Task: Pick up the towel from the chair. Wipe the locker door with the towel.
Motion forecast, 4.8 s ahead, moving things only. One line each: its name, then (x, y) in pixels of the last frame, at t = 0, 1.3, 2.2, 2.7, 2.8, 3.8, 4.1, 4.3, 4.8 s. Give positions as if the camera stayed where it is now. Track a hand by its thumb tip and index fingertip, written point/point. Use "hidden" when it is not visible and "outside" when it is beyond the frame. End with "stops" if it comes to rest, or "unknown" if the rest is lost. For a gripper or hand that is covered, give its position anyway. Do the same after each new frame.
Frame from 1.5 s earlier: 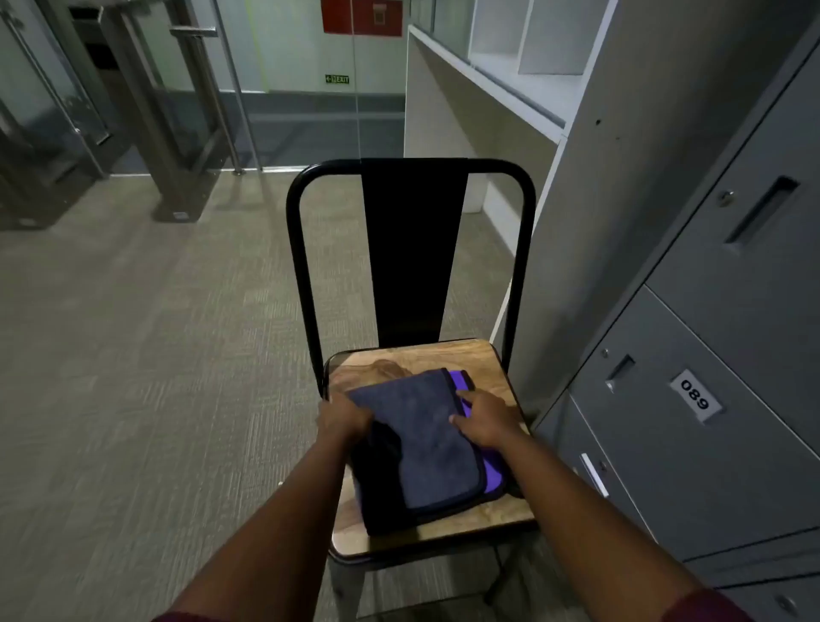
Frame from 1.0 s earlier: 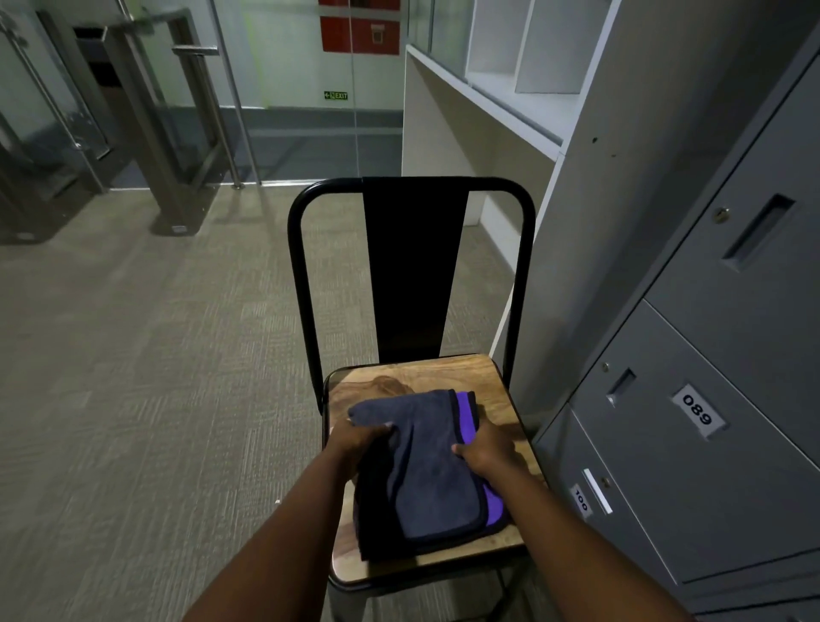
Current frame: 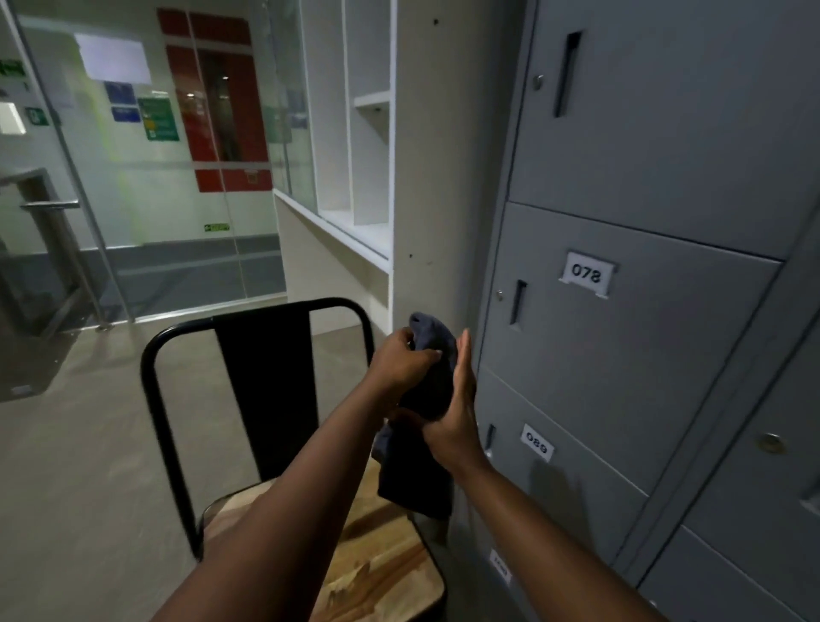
gray and purple towel: (418, 423) outside outside outside outside outside outside outside outside
left hand: (443, 348)/(432, 338) outside outside outside outside outside outside outside outside
right hand: (389, 404)/(460, 330) outside outside outside outside unknown

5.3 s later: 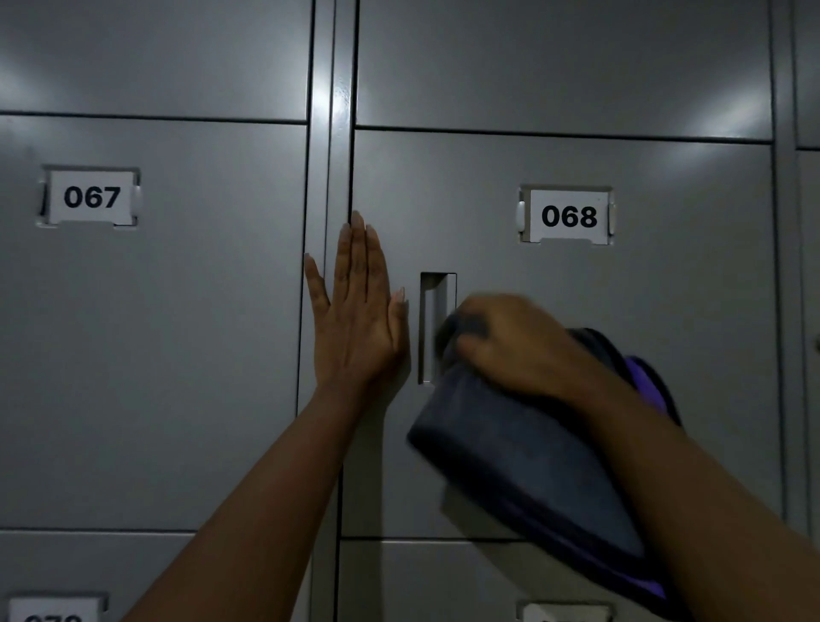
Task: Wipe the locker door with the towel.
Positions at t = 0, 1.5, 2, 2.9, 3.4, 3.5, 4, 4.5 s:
gray and purple towel: (545, 455) (551, 459) (579, 612) (505, 470) (562, 473) (538, 482) (533, 463) (574, 490)
left hand: (399, 284)/(364, 223) (384, 282)/(350, 219) (389, 289)/(357, 227) (494, 331)/(497, 318) (518, 385)/(508, 376) (509, 384)/(492, 359) (372, 289)/(368, 230) (366, 289)/(363, 225)
right hand: (444, 332)/(443, 332) (449, 431)/(423, 373) (509, 552)/(448, 524) (570, 543)/(576, 387) (623, 305)/(596, 304) (603, 276)/(610, 271) (428, 346)/(430, 310) (452, 380)/(429, 387)

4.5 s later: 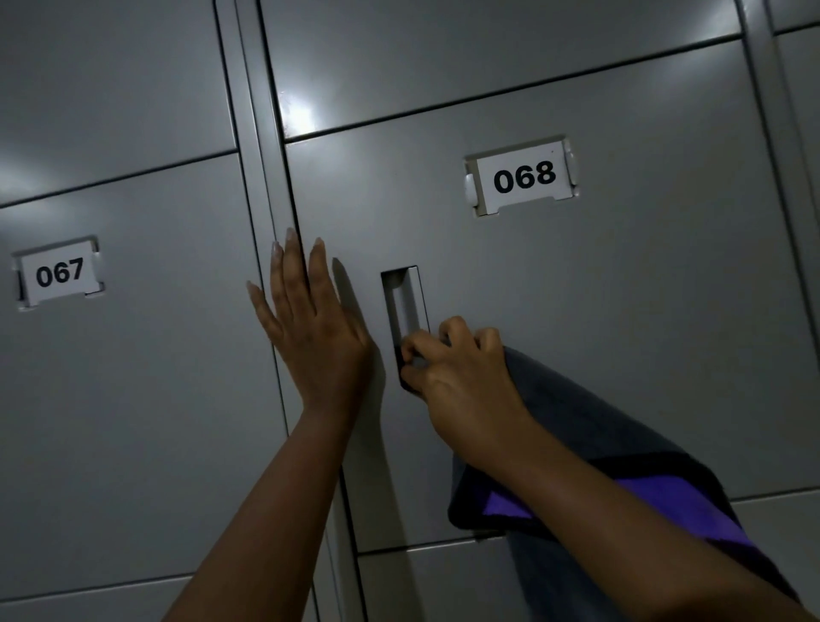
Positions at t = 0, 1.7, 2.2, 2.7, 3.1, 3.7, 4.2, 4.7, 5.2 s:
gray and purple towel: (583, 468) (566, 497) (533, 405) (588, 493) (580, 520) (498, 391) (503, 417) (566, 492) (557, 418)
right hand: (435, 376)/(416, 388) (419, 354)/(404, 351) (455, 203)/(439, 151) (458, 423)/(410, 363) (513, 402)/(455, 387) (354, 282)/(336, 226) (370, 319)/(342, 271) (427, 475)/(379, 441) (476, 257)/(486, 192)

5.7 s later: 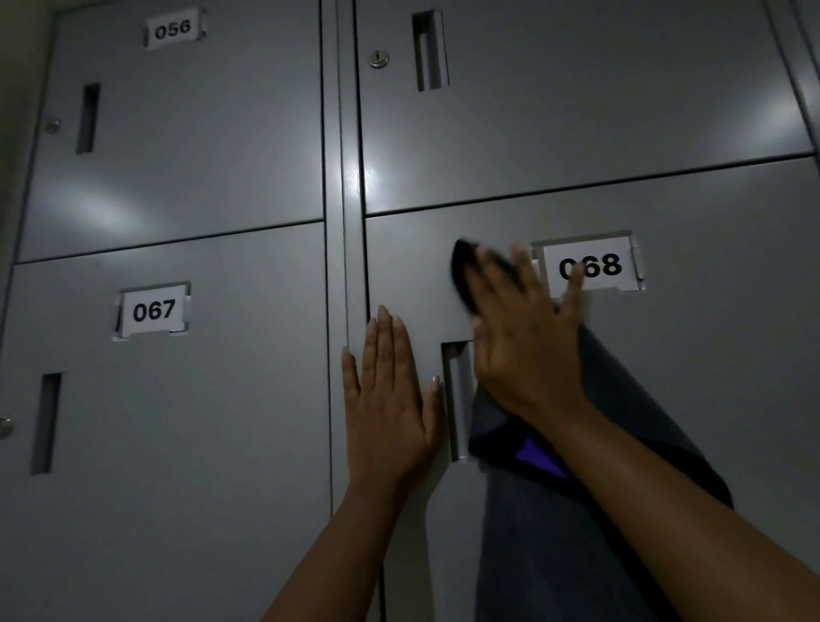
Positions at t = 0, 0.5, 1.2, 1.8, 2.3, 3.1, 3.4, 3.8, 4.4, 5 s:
gray and purple towel: (577, 481) (592, 453) outside (671, 496) (573, 438) (733, 594) (743, 595) (704, 580) (603, 569) (656, 591)
left hand: (433, 373)/(392, 317) (392, 378)/(352, 321) (400, 371)/(348, 326) (409, 368)/(372, 316) stops
right hand: (477, 319)/(471, 260) (422, 346)/(388, 301) outside (547, 343)/(524, 284) (502, 253)/(483, 190) (584, 478)/(537, 426) (670, 397)/(636, 362) (595, 415)/(604, 345) (492, 394)/(467, 363) (476, 441)/(463, 441)

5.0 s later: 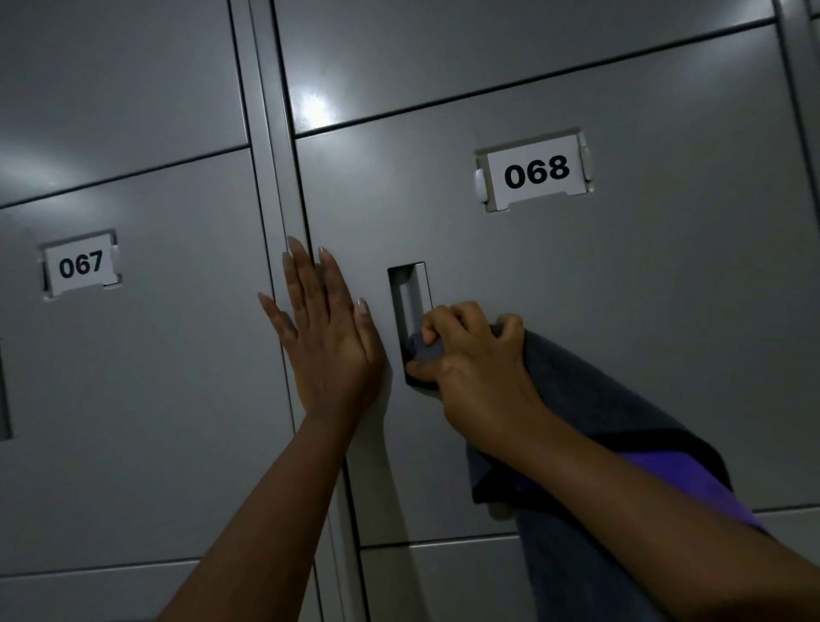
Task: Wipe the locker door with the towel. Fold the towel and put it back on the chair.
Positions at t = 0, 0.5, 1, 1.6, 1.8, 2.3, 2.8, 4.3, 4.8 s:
gray and purple towel: (596, 475) (593, 483) (565, 422) (619, 537) (580, 620) (557, 519) (621, 464) (537, 557) (514, 529)
left hand: (357, 296)/(312, 245) (355, 297)/(312, 247) (356, 295)/(312, 247) (355, 295)/(311, 247) (358, 295)/(305, 251) (533, 513)/(500, 393) (559, 532)/(589, 465) (467, 391)/(468, 338) (482, 420)/(446, 312)
right hand: (430, 362)/(419, 364) (466, 385)/(428, 364) (511, 256)/(480, 191) (431, 523)/(429, 528) (501, 510)/(443, 521) (566, 322)/(537, 242) (621, 242)/(572, 167) (697, 583)/(616, 489) outside/(621, 488)

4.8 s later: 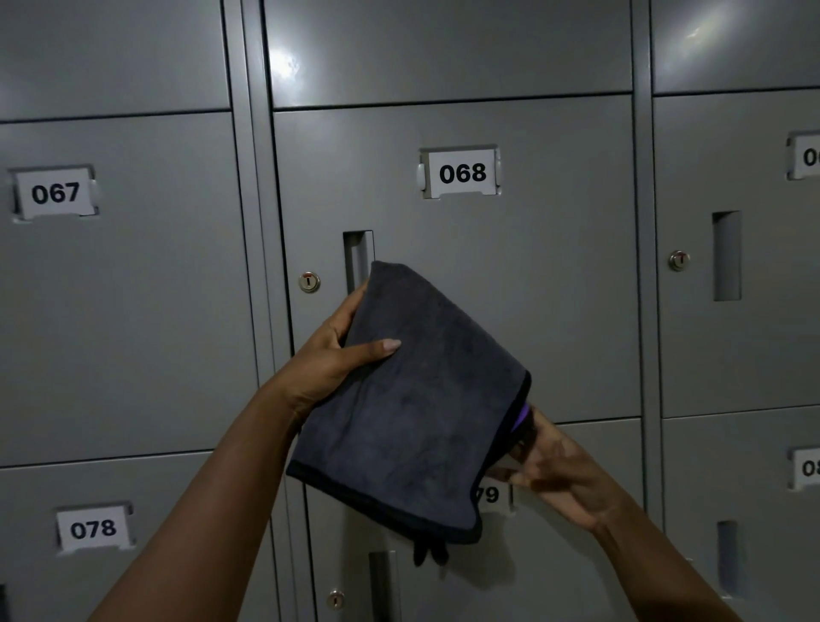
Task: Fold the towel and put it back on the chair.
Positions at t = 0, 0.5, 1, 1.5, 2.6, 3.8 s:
gray and purple towel: (413, 410) (416, 426) (423, 390) (427, 363) outside hidden
left hand: (399, 338)/(383, 267) (395, 378)/(382, 308) (398, 355)/(371, 300) (373, 371)/(311, 286) unknown
right hand: (520, 476)/(488, 398) (484, 387)/(474, 391) (472, 366)/(468, 356) (509, 317)/(509, 315) outside unknown

